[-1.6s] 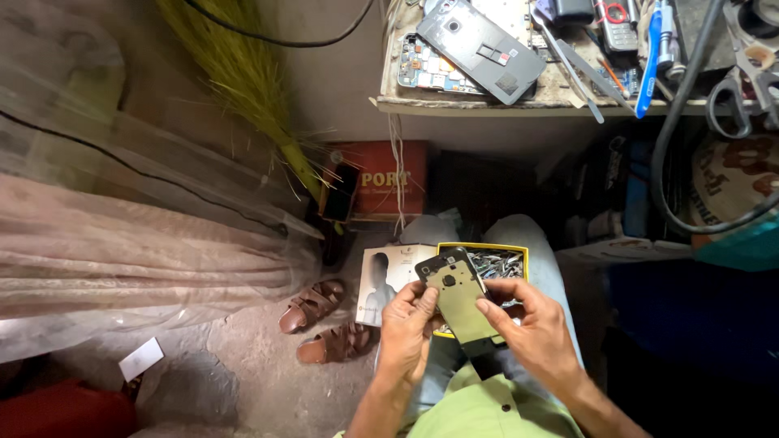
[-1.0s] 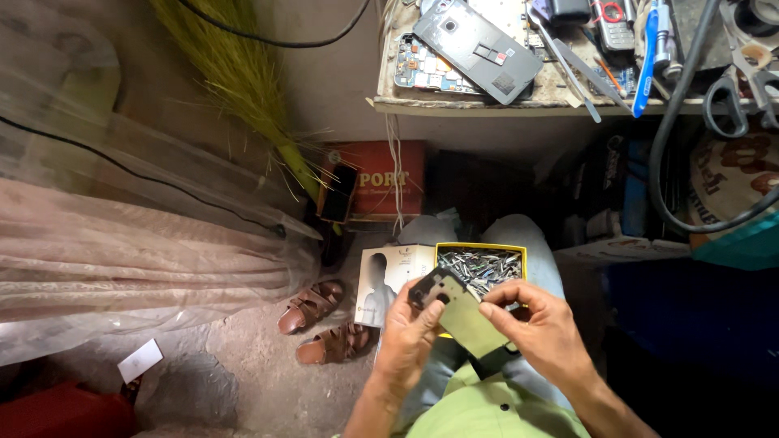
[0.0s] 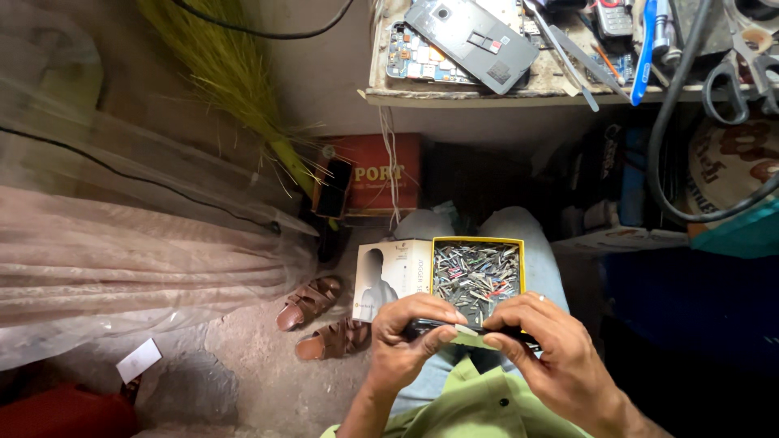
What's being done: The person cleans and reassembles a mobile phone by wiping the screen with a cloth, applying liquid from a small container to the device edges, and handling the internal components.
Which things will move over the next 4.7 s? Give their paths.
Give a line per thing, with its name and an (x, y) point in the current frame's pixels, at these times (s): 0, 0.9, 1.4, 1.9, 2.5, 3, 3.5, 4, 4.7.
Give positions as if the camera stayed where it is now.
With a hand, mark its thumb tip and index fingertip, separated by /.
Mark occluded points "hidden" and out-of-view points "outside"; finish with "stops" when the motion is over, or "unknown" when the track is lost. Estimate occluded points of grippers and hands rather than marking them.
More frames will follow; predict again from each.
black Realme smartphone: (470, 333) (468, 323) (467, 320) (472, 314) (490, 292) (477, 291) (480, 309) (472, 303) (475, 304)
small thin silver strip: (467, 330) (445, 326) (444, 322) (452, 319) (460, 302) (465, 290) (469, 300) (454, 298) (464, 298)
left hand: (455, 334)/(451, 322) (429, 329)/(434, 317) (430, 327)/(434, 313) (434, 333)/(440, 312) (438, 299)/(435, 271) (436, 303)/(436, 288) (446, 309)/(449, 296) (437, 309)/(443, 293) (447, 312)/(451, 292)
right hand: (486, 343)/(494, 327) (517, 336)/(516, 307) (523, 333)/(509, 313) (528, 320)/(516, 300) (524, 262)/(502, 264) (521, 297)/(507, 281) (506, 313)/(496, 296) (523, 304)/(513, 287) (498, 309)/(487, 291)

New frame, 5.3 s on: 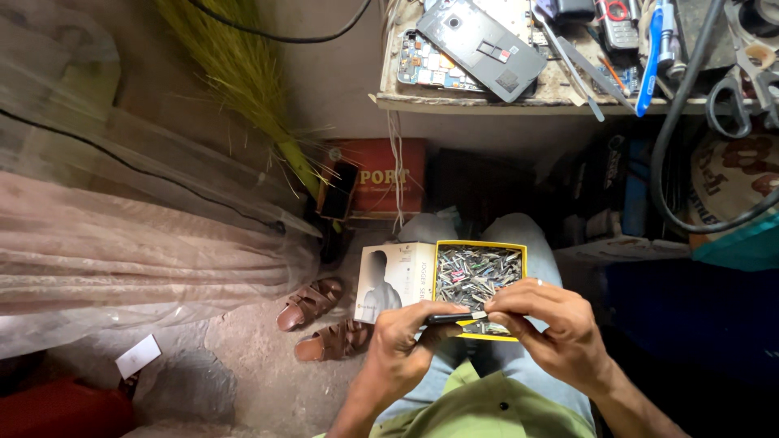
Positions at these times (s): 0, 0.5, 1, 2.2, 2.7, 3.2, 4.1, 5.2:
black Realme smartphone: (481, 316) (477, 318) (469, 312) (453, 305) (470, 316) (486, 309) (479, 313) (459, 313)
small thin silver strip: (478, 315) (538, 234) hidden hidden hidden hidden hidden hidden
left hand: (443, 329)/(461, 311) (440, 331)/(452, 314) (433, 326)/(439, 309) (436, 319)/(433, 299) (449, 330)/(457, 299) (449, 335)/(465, 297) (435, 337)/(430, 314) (433, 316)/(433, 294)
right hand: (493, 322)/(490, 308) (555, 241)/(558, 239) (561, 106)/(567, 109) (481, 307)/(473, 286) (482, 321)/(472, 298) (499, 323)/(489, 301) (527, 309)/(521, 294) (501, 299)/(479, 284)

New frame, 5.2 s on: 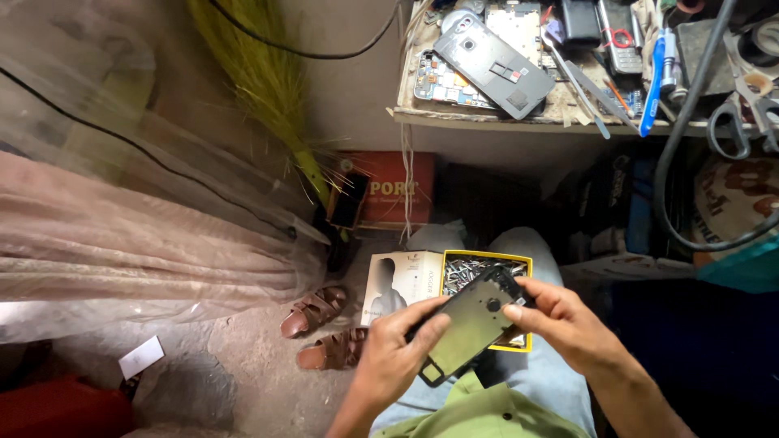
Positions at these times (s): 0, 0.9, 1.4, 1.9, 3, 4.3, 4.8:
black Realme smartphone: (469, 322) (466, 287) (467, 297) (471, 296) (471, 296) (468, 292) (466, 299)
left hand: (444, 323)/(444, 302) (478, 326)/(474, 296) (496, 332)/(443, 273) (500, 336)/(431, 269) (498, 337)/(433, 255) (506, 334)/(425, 251) (460, 310)/(426, 256)
right hand: (510, 309)/(488, 295) (491, 299)/(487, 279) (505, 305)/(485, 292) (504, 306)/(494, 299) (506, 304)/(492, 298) (509, 299)/(491, 286) (499, 297)/(486, 280)

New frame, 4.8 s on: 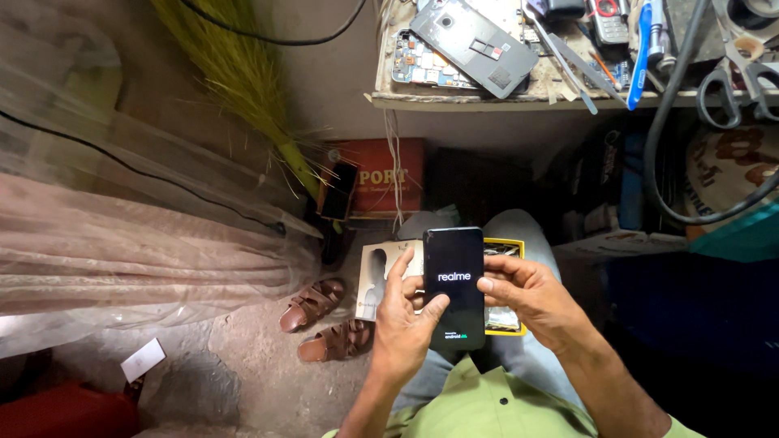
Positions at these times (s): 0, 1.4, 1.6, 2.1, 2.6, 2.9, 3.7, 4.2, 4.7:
black Realme smartphone: (454, 288) (461, 298) (469, 304) (470, 310) (472, 306) (475, 304) (515, 283) (518, 285) (515, 296)
left hand: (447, 300)/(411, 247) (415, 280)/(423, 283) (417, 284)/(426, 283) (431, 282)/(424, 261) (410, 294)/(419, 298) (427, 285)/(440, 288) (438, 273)/(431, 249) (445, 272)/(450, 257) (461, 279)/(457, 258)
right hand: (487, 284)/(474, 267) (482, 287)/(461, 278) (484, 288)/(461, 284) (481, 293)/(460, 292) (486, 288)/(469, 285) (489, 285)/(469, 281) (538, 271)/(516, 257) (541, 270)/(515, 268) (530, 276)/(510, 282)

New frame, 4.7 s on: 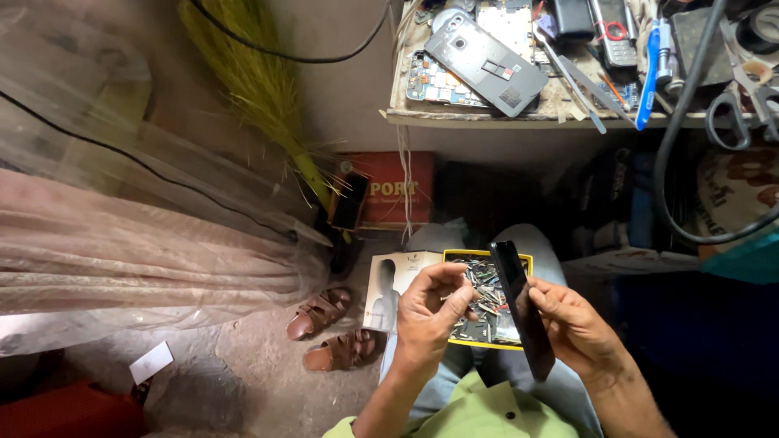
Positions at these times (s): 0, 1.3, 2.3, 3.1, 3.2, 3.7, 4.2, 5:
black Realme smartphone: (522, 310) (514, 317) (514, 320) (481, 303) (481, 305) (475, 305) (471, 300) (481, 305)
left hand: (468, 291)/(465, 270) (497, 305)/(477, 289) (483, 324)/(469, 300) (464, 296)/(459, 264) (465, 299)/(458, 267) (462, 303)/(448, 268) (461, 302)/(438, 269) (474, 320)/(452, 289)
right hand: (537, 290)/(517, 296) (529, 297)/(510, 298) (531, 295)/(531, 320) (520, 300)/(498, 293) (519, 298)/(495, 298) (513, 300)/(495, 299) (505, 294)/(491, 283) (506, 295)/(486, 288)

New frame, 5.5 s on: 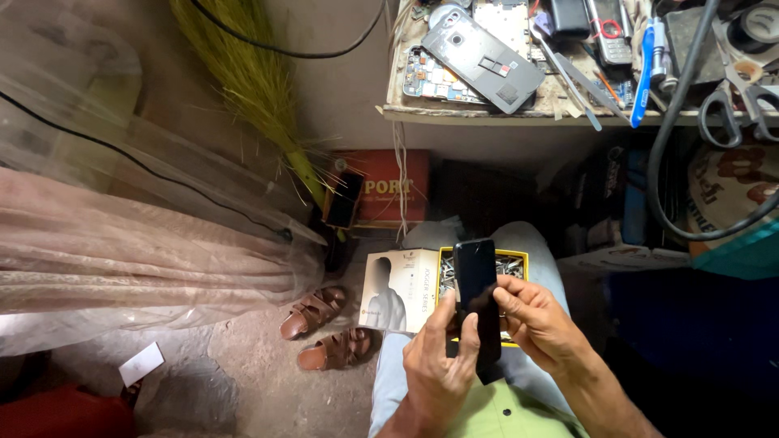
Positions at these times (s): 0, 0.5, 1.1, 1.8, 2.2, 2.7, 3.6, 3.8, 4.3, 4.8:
black Realme smartphone: (477, 302) (478, 301) (481, 301) (476, 298) (459, 301) (455, 301) (457, 290) (458, 289) (466, 293) (462, 293)
long metal tweezers: (566, 78) (566, 78) (566, 78) (566, 78) (566, 78) (566, 78) (566, 78) (566, 78) (578, 78) (670, 89)
left hand: (473, 319)/(448, 291) (475, 319)/(448, 283) (475, 317)/(451, 279) (466, 306)/(430, 273) (474, 298)/(457, 279) (472, 294)/(455, 273) (485, 288)/(446, 251) (486, 292)/(446, 249) (493, 299)/(457, 248) (480, 292)/(463, 257)
right hand: (501, 292)/(481, 288) (505, 293)/(487, 283) (508, 293)/(489, 284) (508, 293)/(493, 281) (490, 341)/(476, 316) (486, 368)/(478, 341) (500, 345)/(485, 325) (513, 328)/(500, 304) (587, 137)/(601, 112) (692, 107)/(687, 103)

